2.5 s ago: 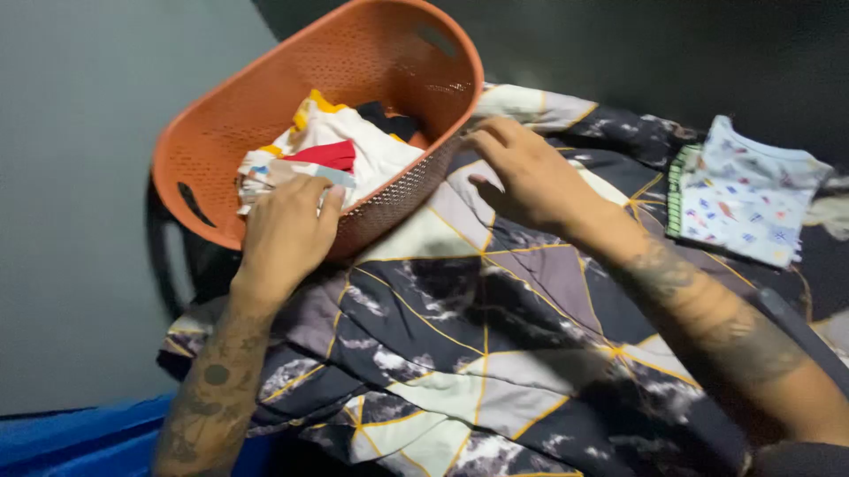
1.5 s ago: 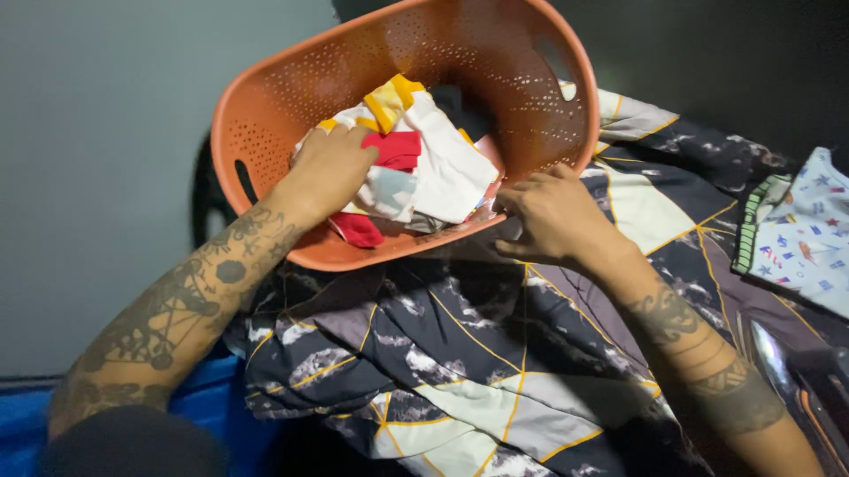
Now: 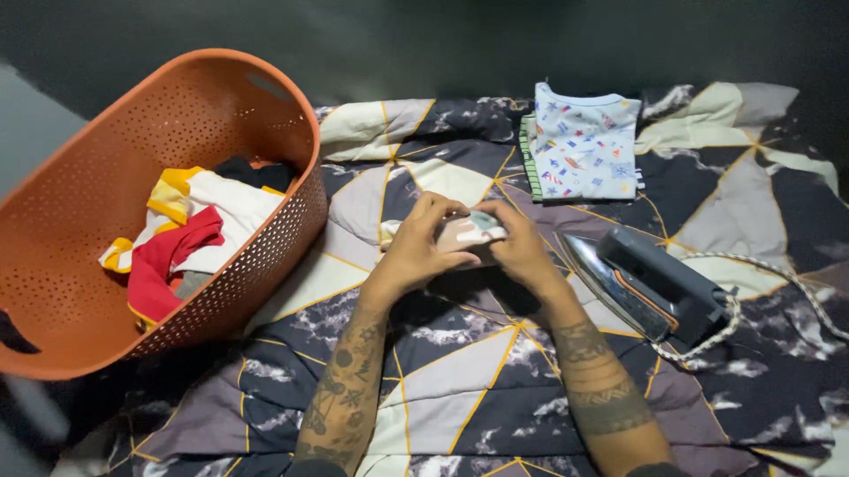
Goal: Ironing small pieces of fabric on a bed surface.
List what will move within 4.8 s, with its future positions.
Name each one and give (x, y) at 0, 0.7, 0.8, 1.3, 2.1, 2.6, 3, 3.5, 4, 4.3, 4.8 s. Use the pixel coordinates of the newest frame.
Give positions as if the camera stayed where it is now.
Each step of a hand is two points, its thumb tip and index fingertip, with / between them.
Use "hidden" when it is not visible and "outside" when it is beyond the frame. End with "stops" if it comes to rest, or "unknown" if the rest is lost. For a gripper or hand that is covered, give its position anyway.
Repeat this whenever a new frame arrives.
animal-print baby shorts: (464, 233) (503, 251) (500, 243) (493, 235) (479, 224) (488, 254) (461, 238) (456, 231) (454, 237) (457, 242) (464, 244)
left hand: (464, 247)/(458, 203) (442, 235)/(472, 197) (436, 233)/(467, 196) (443, 218)/(446, 195) (383, 197)/(390, 183) (355, 198)/(353, 192) (378, 184)/(375, 173) (457, 290)/(443, 277) (429, 293)/(424, 283) (422, 201)/(402, 178) (402, 192)/(390, 174)
right hand: (480, 241)/(475, 210) (548, 190)/(542, 178) (546, 189)/(538, 179) (533, 190)/(538, 174) (560, 212)/(559, 170) (599, 183)/(585, 180) (535, 180)/(537, 176) (475, 218)/(484, 193) (468, 230)/(478, 198) (476, 233)/(485, 201) (523, 181)/(510, 149)

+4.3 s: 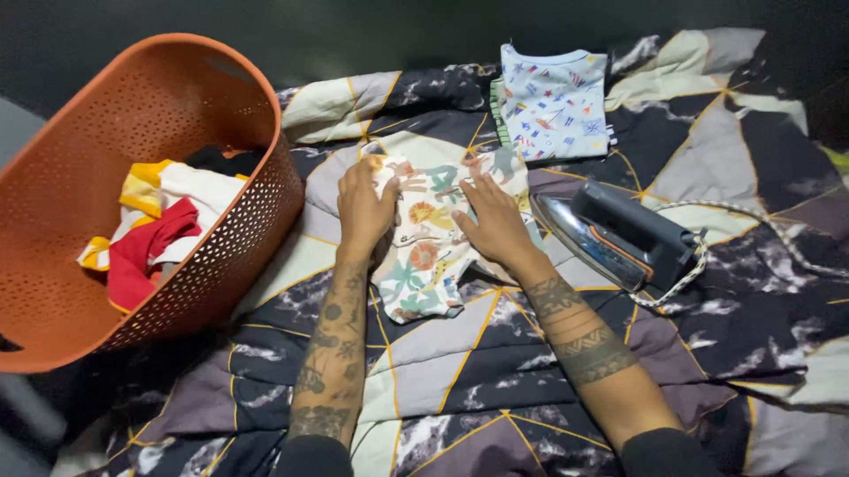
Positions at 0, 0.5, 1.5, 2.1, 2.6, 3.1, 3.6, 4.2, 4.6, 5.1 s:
dark corded clothes iron: (618, 238) (618, 238) (591, 228) (547, 212) (465, 183) (487, 211) (459, 197) (452, 180) (469, 209) (456, 193)
left hand: (399, 187)/(377, 166) (378, 179)/(365, 163) (423, 199)/(421, 173) (444, 235)/(433, 195) (438, 236)/(409, 193) (444, 237)/(415, 195) (442, 237)/(415, 194) (442, 236)/(415, 192) (421, 231)/(400, 194) (399, 230)/(376, 197)
right hand: (455, 215)/(462, 182) (497, 159)/(483, 128) (570, 203)/(600, 176) (585, 197)/(596, 177) (477, 161)/(473, 119) (505, 195)/(497, 153) (490, 164)/(486, 125) (479, 157)/(472, 123) (500, 177)/(493, 141) (484, 163)/(477, 129)

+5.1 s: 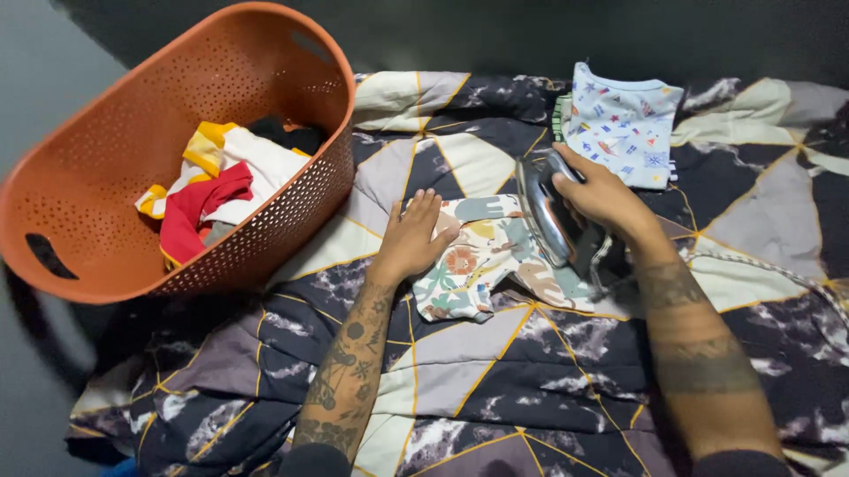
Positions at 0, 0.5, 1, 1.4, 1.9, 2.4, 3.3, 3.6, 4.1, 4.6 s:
dark corded clothes iron: (560, 212) (581, 241) (573, 226) (529, 239) (468, 224) (458, 220) (465, 224) (526, 235) (553, 224) (564, 237)
left hand: (454, 233)/(435, 196) (438, 206)/(426, 186) (431, 209)/(422, 203) (425, 198)/(416, 191) (415, 202)/(407, 191) (422, 214)/(416, 195) (419, 196)/(417, 194) (430, 212)/(416, 189) (474, 220)/(458, 185) (408, 237)/(469, 206)
right hand: (556, 183)/(554, 148) (582, 217)/(581, 175) (573, 197)/(573, 161) (533, 209)/(523, 164) (453, 198)/(453, 159) (452, 194)/(453, 157) (454, 193)/(456, 155) (526, 200)/(527, 163) (552, 193)/(562, 157) (562, 208)/(567, 168)

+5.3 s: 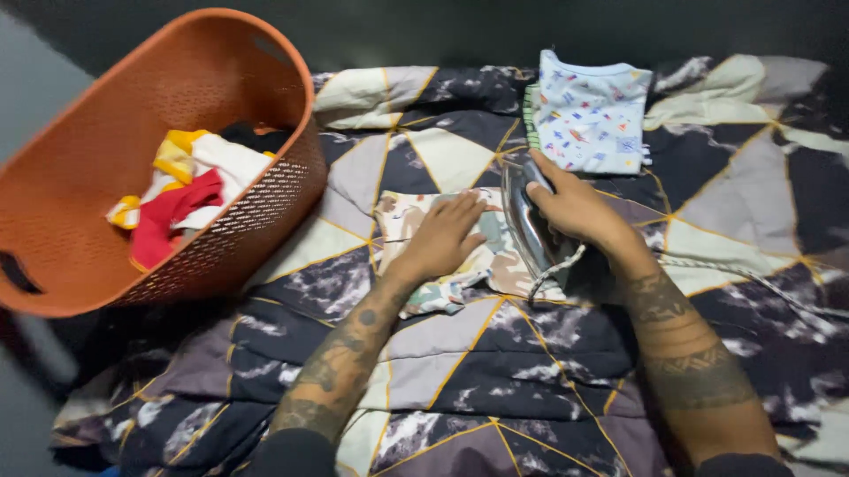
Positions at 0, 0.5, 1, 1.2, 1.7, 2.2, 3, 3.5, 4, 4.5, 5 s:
animal-print baby shorts: (478, 248) (478, 248) (478, 248) (478, 248) (478, 248) (478, 248) (478, 225) (491, 236) (486, 227) stops
dark corded clothes iron: (537, 223) (530, 207) (533, 220) (530, 221) (522, 201) (661, 161) (652, 169) (658, 156) (650, 155) (642, 168) (671, 154)
left hand: (483, 237)/(482, 201) (405, 213)/(468, 208) (467, 236)/(462, 195) (471, 244)/(465, 197) (473, 243)/(467, 196) (477, 242)/(472, 197) (492, 300)/(491, 246) (441, 298)/(443, 271) (442, 244)/(434, 208) (414, 236)/(397, 203) (532, 279)/(529, 268)
right hand: (532, 189)/(534, 153) (524, 175)/(528, 138) (532, 197)/(535, 160) (532, 192)/(535, 154) (522, 169)/(527, 135) (665, 176)/(680, 185) (632, 201)/(632, 214) (640, 190)/(648, 201) (634, 187)/(636, 210) (627, 199)/(633, 213) (672, 180)/(680, 194)

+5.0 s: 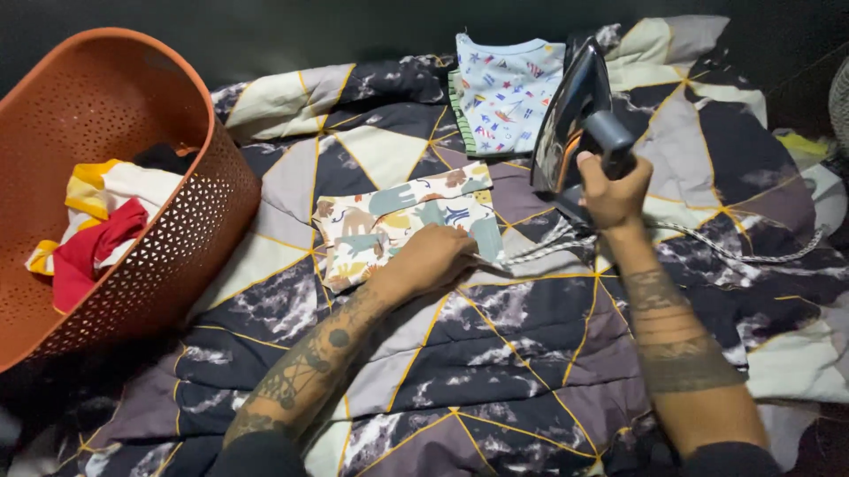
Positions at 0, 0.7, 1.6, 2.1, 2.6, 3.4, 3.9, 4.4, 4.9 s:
dark corded clothes iron: (581, 130) (600, 227) stops
left hand: (471, 268)/(468, 257) (466, 245)/(459, 243) (346, 281)/(334, 258) (342, 261)/(328, 246) (343, 213)/(322, 216) (372, 236)/(352, 153) (363, 250)/(337, 187) (364, 250)/(339, 186) (358, 246)/(330, 182)
right hand: (588, 154)/(598, 167) (598, 225)/(597, 204) (467, 250)/(475, 243) (462, 239)/(472, 213) (426, 221)/(430, 185) (428, 224)/(437, 182) (443, 196)/(473, 162) (462, 194)/(471, 176) (447, 196)/(469, 158)

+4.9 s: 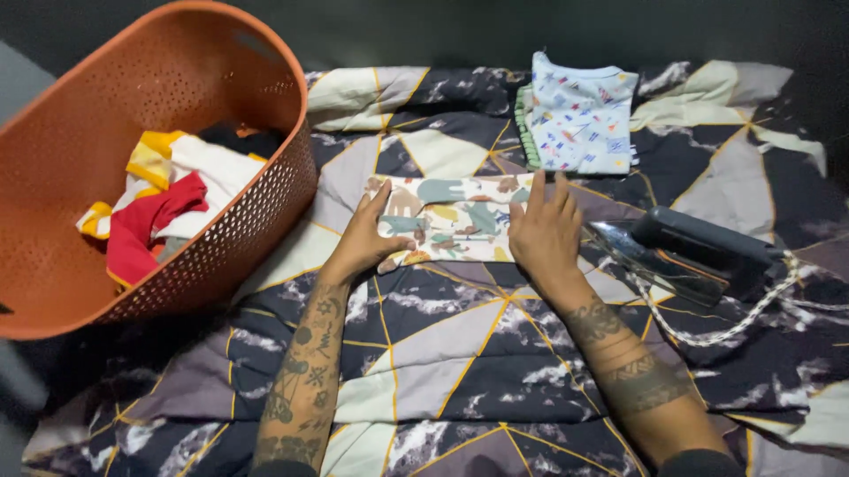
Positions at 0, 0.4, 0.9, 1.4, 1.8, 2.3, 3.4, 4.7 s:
dark corded clothes iron: (687, 254) (687, 254) (687, 254) (687, 254) (687, 254) (685, 251) (492, 209) (475, 215)
left hand: (413, 248)/(389, 179) (407, 251)/(383, 180) (389, 230)/(367, 181) (399, 241)/(386, 212) (468, 229)/(459, 192) (530, 238)/(517, 225) (425, 207)/(412, 178) (369, 197)/(355, 169)
right hand: (512, 207)/(542, 172) (452, 230)/(461, 187) (486, 218)/(503, 181) (518, 235)/(515, 208) (669, 219)/(698, 195) (692, 231)/(721, 229) (476, 167)/(477, 137) (473, 170)/(476, 130)

